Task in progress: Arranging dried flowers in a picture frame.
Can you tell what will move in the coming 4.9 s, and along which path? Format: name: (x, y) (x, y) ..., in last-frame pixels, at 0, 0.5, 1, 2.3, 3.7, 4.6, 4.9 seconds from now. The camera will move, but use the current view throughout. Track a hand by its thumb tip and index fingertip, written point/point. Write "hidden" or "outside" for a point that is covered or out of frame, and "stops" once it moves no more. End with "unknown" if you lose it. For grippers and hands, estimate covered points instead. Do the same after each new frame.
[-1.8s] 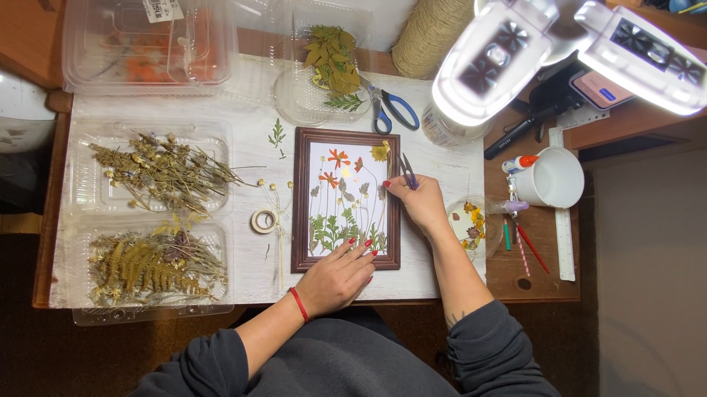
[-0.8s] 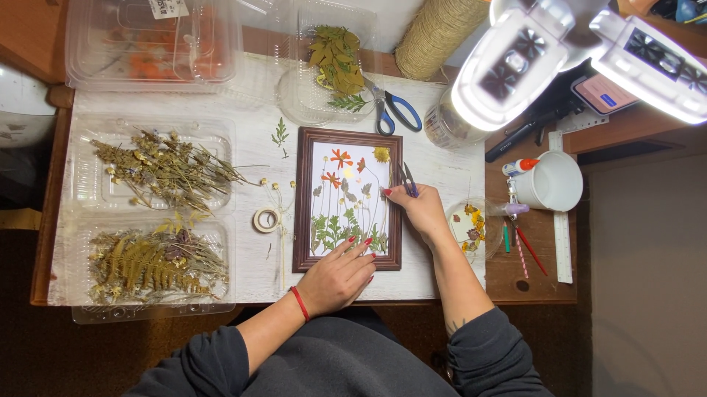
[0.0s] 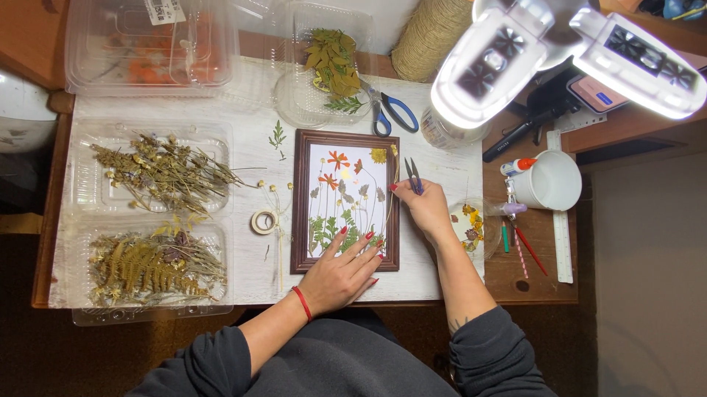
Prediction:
purple thread snips: (414, 178) (401, 187) (396, 188) (411, 173) (402, 224) (398, 231) (417, 224)
thin dried flower stem: (392, 190) (383, 197) (378, 197) (378, 200) stops
left hand: (376, 282)/(377, 258) (373, 278)/(376, 253) (373, 278)/(377, 255) (370, 276)/(373, 256) (369, 271)/(371, 252) (369, 271)/(369, 254) (372, 256)/(372, 246)
right hand: (395, 189)/(395, 191) (387, 199)/(390, 205) (380, 200)/(391, 210) (396, 187)/(400, 191) (391, 236)/(382, 241) (388, 239)/(384, 248) (403, 233)/(404, 243)

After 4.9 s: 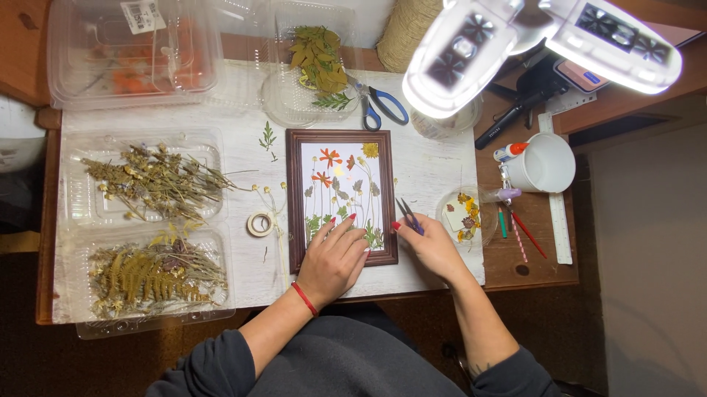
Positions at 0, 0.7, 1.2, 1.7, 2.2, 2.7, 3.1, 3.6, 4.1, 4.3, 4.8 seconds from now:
purple thread snips: (410, 217) (395, 247) (396, 244) (396, 238) (393, 240) (391, 239) (399, 235) (406, 181) (375, 176) stops
left hand: (366, 252)/(365, 242) (368, 278)/(370, 257) (369, 281)/(371, 258) (370, 285)/(369, 260) (372, 287)/(369, 260) (371, 287)/(367, 261) (371, 289)/(367, 259) (374, 292)/(370, 255) (381, 280)/(371, 237) stops
right hand: (396, 227)/(399, 237) (395, 251)/(403, 255) (392, 248)/(396, 252) (393, 243)/(396, 246) (391, 243)/(397, 248) (388, 243)/(397, 247) (396, 238)/(403, 243) (404, 190)/(408, 189) (374, 195)/(380, 176) stops

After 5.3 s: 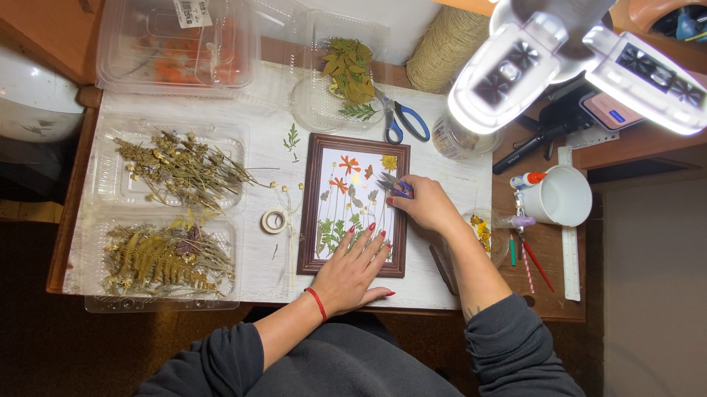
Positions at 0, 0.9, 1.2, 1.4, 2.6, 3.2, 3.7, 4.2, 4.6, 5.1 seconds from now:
purple thread snips: (397, 185) (398, 185) (430, 190) (440, 174) stops
curved metal tweezers: (442, 270) (442, 270) (442, 270) (442, 270) (441, 259) (444, 268) (427, 241) (402, 225) (406, 206) (418, 161)
left hand: (391, 293)/(385, 246) (391, 293)/(386, 246) (391, 293)/(386, 245) (391, 293)/(386, 244) (391, 293)/(388, 247) (391, 297)/(392, 255) (406, 279)/(402, 251) (394, 258)/(403, 270) (384, 243)/(386, 239) (380, 258)/(377, 234)
right hand: (391, 201)/(399, 191) (393, 197)/(403, 192) (424, 201)/(437, 192) (438, 186)/(451, 181) (440, 269)/(456, 269) (446, 278)/(457, 277) (432, 247)/(426, 248) (409, 238)/(394, 218) (408, 206)/(401, 204) (412, 166)/(412, 163)

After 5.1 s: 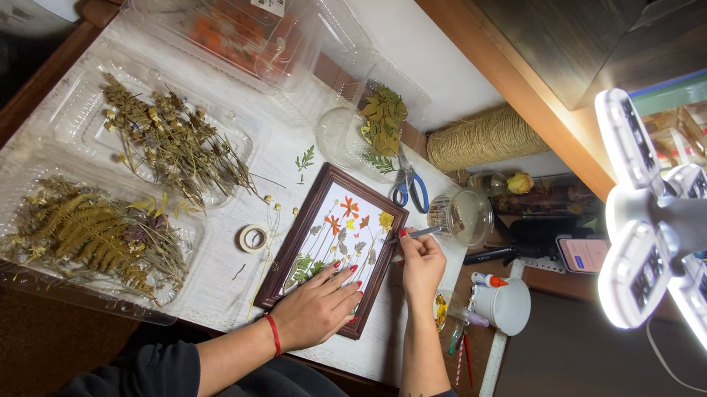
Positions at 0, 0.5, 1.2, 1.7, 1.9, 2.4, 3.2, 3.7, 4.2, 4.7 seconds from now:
curved metal tweezers: (414, 235) (411, 232) (416, 240) (414, 248) (414, 249) (404, 274) (399, 267) (401, 251) stops
thin dried flower stem: (369, 254) (369, 254) (371, 256) (387, 286) (387, 281) (367, 287) (364, 285) (366, 279) stops
left hand: (351, 320)/(356, 293) (350, 321)/(356, 294) (351, 287)/(357, 275) (373, 301)/(384, 311) (371, 301)/(381, 309) (362, 290)/(366, 293) (361, 288)/(365, 291) (357, 300)/(360, 289) (346, 347)/(354, 329) (338, 335)/(346, 326)
right hand: (406, 236)/(406, 232) (403, 233)/(403, 230) (410, 240)/(408, 235) (412, 253)/(411, 243) (410, 256)/(407, 240) (398, 276)/(396, 268) (393, 269)/(391, 265) (397, 254)/(396, 247) stops

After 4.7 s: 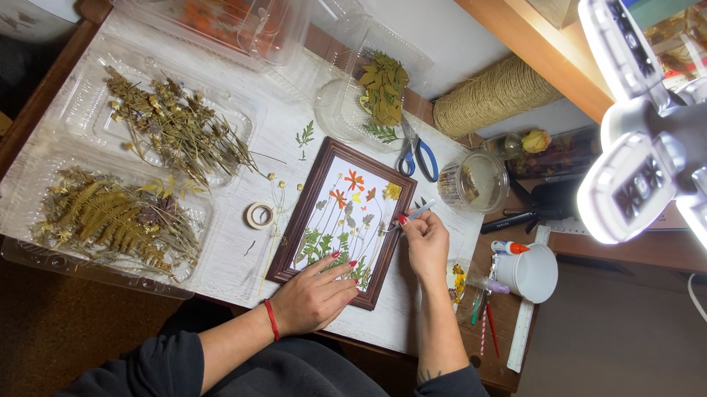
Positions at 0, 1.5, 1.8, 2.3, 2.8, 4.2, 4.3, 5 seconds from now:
curved metal tweezers: (411, 216) (422, 212) (421, 218) (418, 224) (411, 218) (413, 217) (419, 214) (407, 200)
left hand: (346, 301)/(353, 291) (348, 303)/(349, 296) (349, 302)/(349, 295) (346, 302)/(349, 292) (350, 304)/(351, 292) (352, 313)/(355, 296) (359, 315)/(362, 287) (366, 322)/(367, 265)
right hand: (405, 221)/(407, 215) (415, 214)/(419, 208) (413, 219)/(417, 214) (410, 227)/(412, 221) (404, 222)/(405, 219) (406, 220)/(409, 219) (413, 217)/(415, 213) (400, 208)/(399, 201)

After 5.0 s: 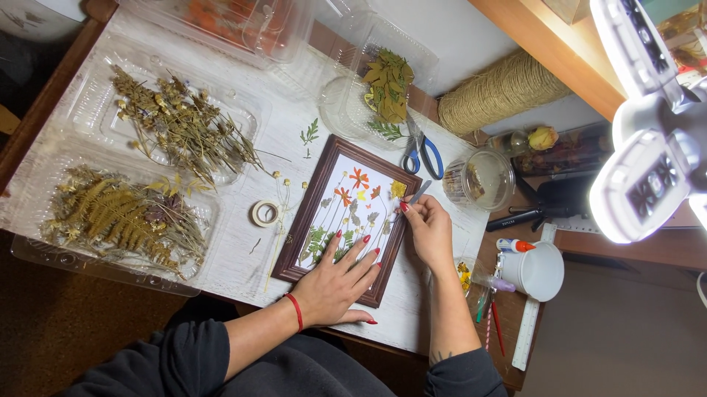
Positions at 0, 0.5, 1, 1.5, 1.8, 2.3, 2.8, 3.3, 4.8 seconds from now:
right hand: (407, 208)/(406, 201) (408, 208)/(407, 201) (411, 201)/(412, 198) (409, 198)/(409, 198) (408, 199)/(408, 195) (413, 199)/(413, 198) (406, 205)/(404, 201) (405, 205)/(403, 201) (416, 196)/(417, 193)

